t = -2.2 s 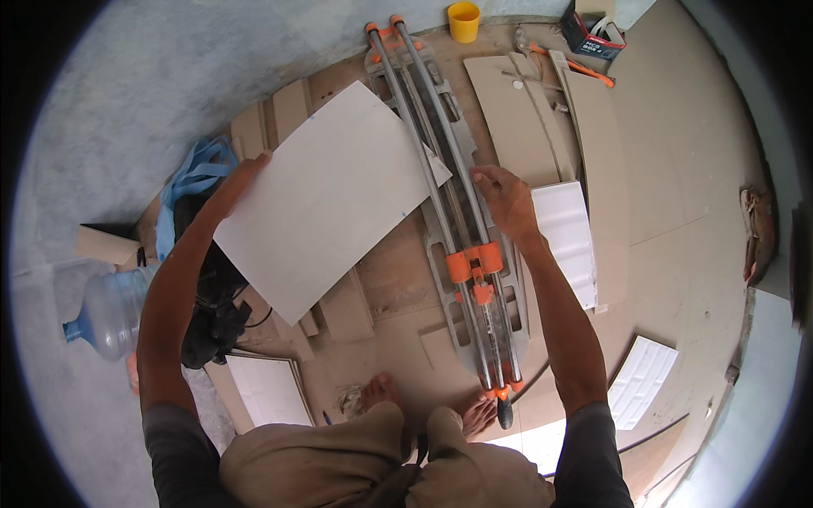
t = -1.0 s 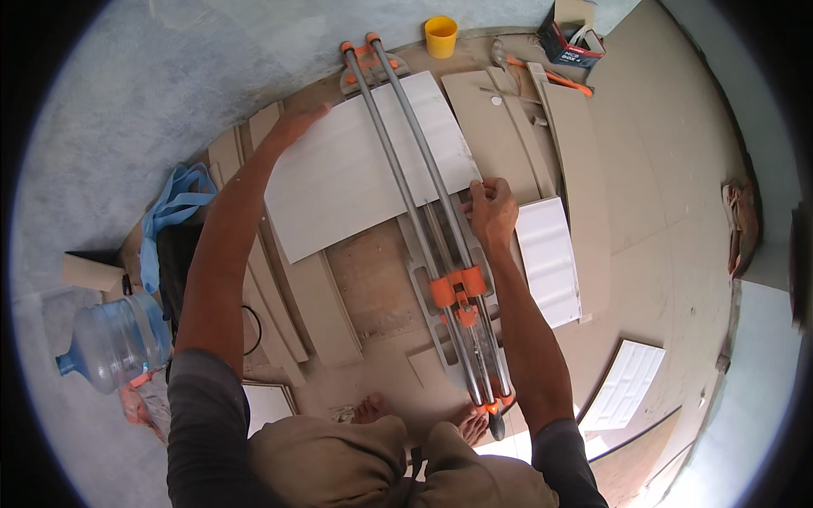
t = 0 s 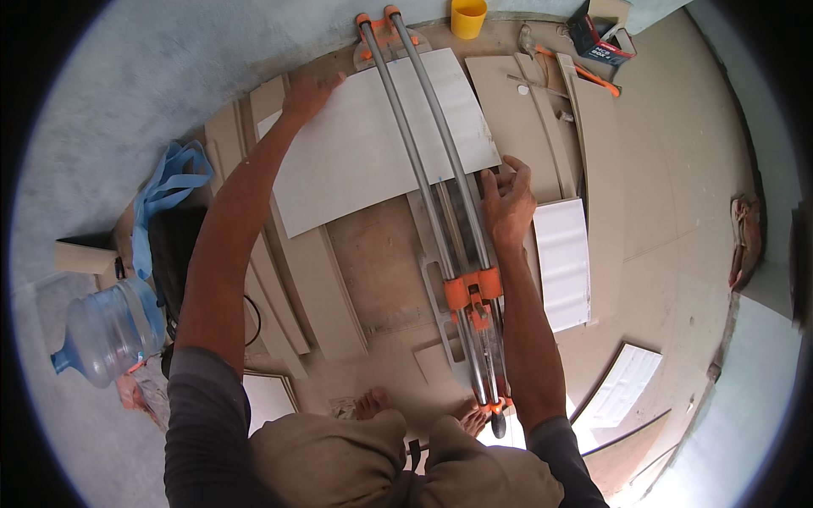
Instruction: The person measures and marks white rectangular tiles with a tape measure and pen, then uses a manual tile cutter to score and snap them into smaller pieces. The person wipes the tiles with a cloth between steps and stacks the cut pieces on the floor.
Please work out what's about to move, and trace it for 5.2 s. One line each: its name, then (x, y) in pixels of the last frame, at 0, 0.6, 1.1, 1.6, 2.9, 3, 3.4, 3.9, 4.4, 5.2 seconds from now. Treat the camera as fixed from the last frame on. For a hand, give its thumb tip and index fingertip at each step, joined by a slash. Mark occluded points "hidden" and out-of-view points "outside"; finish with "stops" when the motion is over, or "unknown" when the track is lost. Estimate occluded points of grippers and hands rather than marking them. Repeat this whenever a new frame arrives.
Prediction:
black tape measure with yellow blade: hidden hidden hidden hidden (292, 472) (304, 422) (464, 380) (547, 342) (660, 224) (515, 148)
left hand: (348, 75)/(321, 92) (349, 71)/(326, 94) (348, 75)/(325, 82) (290, 171)/(271, 139) (305, 471)/(290, 463) (316, 433)/(309, 404) (444, 371)/(429, 364) (484, 328)/(465, 334) (380, 232)/(380, 226) (295, 205)/(294, 207)
right hand: (489, 172)/(504, 167) (487, 169)/(501, 165) (488, 170)/(504, 163) (516, 173)/(525, 157) (362, 409)/(343, 383) (324, 443)/(308, 406) (441, 389)/(449, 332) (533, 352)/(529, 321) (651, 220)/(649, 221) (507, 148)/(506, 147)

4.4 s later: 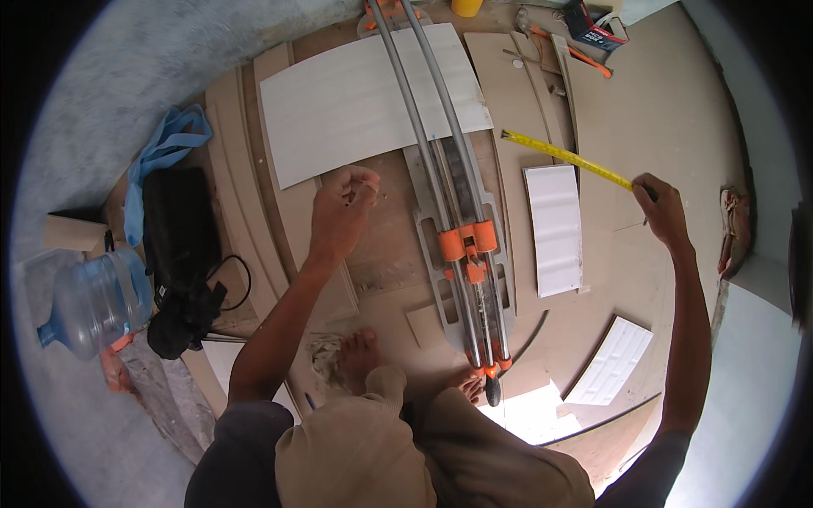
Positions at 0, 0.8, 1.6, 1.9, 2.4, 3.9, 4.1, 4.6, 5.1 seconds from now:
black tape measure with yellow blade: (648, 192) (507, 112) (509, 117) (508, 121) (507, 124) stops
left hand: (375, 184)/(375, 181) (289, 164)/(288, 166) (274, 181)/(274, 180) (275, 180)/(274, 179) (271, 182)/(269, 180) (274, 183)/(272, 184) (275, 181)/(272, 183) (276, 123)/(259, 109) (277, 122)/(258, 105)
right hand: (638, 187)/(636, 189) (499, 112)/(498, 113) (500, 117)/(502, 117) (498, 120)/(502, 117) stops

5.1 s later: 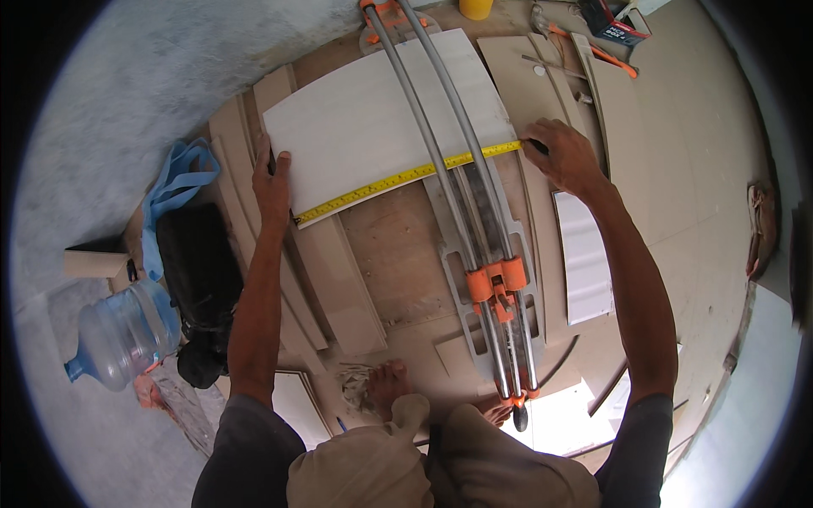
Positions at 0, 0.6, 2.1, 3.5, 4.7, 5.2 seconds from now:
black tape measure with yellow blade: (537, 146) (537, 146) (537, 146) (535, 134) (489, 35) (482, 32)
left hand: (287, 152)/(266, 134) (288, 150)/(267, 133) (390, 192)/(379, 149) (400, 193)/(368, 151) (400, 197)/(393, 165) (398, 196)/(391, 165)
right hand: (527, 143)/(529, 140) (526, 142)/(528, 138) (526, 145)/(528, 140) (527, 134)/(529, 132) (479, 35)/(482, 32) (472, 30)/(475, 25)

